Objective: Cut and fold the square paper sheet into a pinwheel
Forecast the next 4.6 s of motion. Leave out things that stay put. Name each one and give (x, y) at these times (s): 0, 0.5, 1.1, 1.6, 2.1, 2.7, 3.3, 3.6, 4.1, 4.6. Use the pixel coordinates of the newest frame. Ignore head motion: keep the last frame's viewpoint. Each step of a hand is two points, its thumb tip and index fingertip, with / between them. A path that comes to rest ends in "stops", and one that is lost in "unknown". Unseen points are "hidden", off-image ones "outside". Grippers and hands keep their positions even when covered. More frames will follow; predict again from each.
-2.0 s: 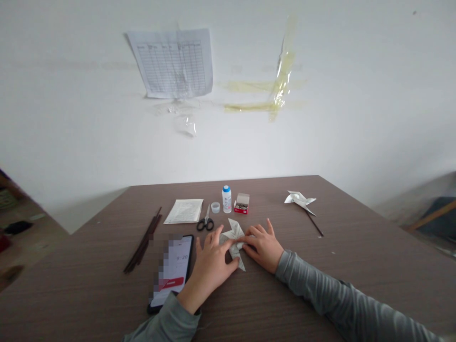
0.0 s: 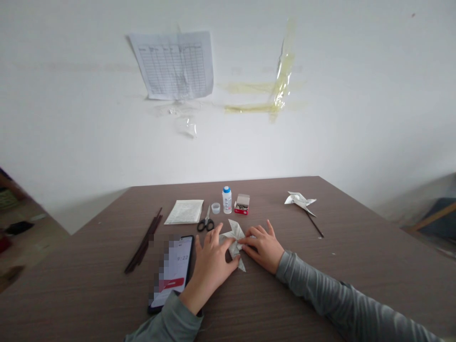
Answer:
left hand: (231, 256)/(235, 242) (233, 258)/(236, 243) (233, 254)/(235, 238) (228, 250)/(233, 235) (194, 222)/(200, 220) (156, 224)/(156, 224) (180, 220)/(183, 218) (223, 218)/(231, 217) (243, 205)/(248, 210) (246, 204)/(248, 209)
right hand: (243, 245)/(235, 245) (245, 244)/(235, 246) (249, 240)/(239, 238) (254, 236)/(244, 235) (255, 234)/(247, 234) (254, 234)/(247, 235) (256, 232)/(249, 233) (258, 229)/(251, 230) stops

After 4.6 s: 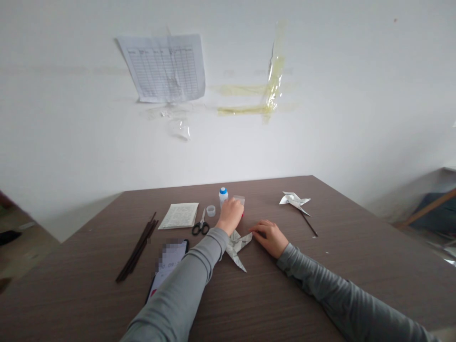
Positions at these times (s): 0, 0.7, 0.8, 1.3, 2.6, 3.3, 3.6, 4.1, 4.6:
left hand: (238, 208)/(240, 213) (243, 207)/(245, 212) (243, 207)/(246, 211) (238, 206)/(242, 210) (225, 239)/(230, 244) (224, 239)/(232, 243) (224, 238)/(230, 242) (222, 238)/(226, 243) (218, 237)/(223, 242)
right hand: (254, 232)/(246, 234) (254, 232)/(247, 235) (254, 232)/(247, 234) (254, 233)/(247, 234) (233, 237)/(232, 239) (232, 241)/(232, 242) (236, 235)/(236, 237) (238, 211)/(239, 215) (233, 209)/(236, 214)

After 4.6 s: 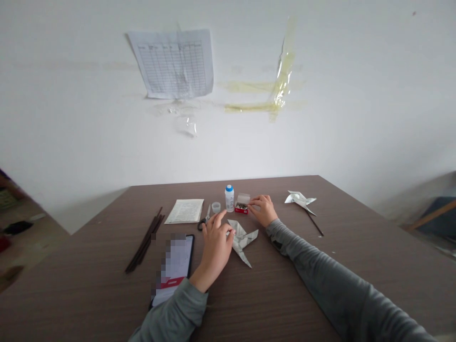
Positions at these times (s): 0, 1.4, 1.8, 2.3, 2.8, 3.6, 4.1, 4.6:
small metal thumbtack: (234, 231) (242, 232) (242, 232) (242, 233) stops
right hand: (242, 203)/(245, 208) (240, 231)/(241, 234) (238, 233)/(242, 237) (239, 235)/(241, 237) (240, 236)/(242, 237) stops

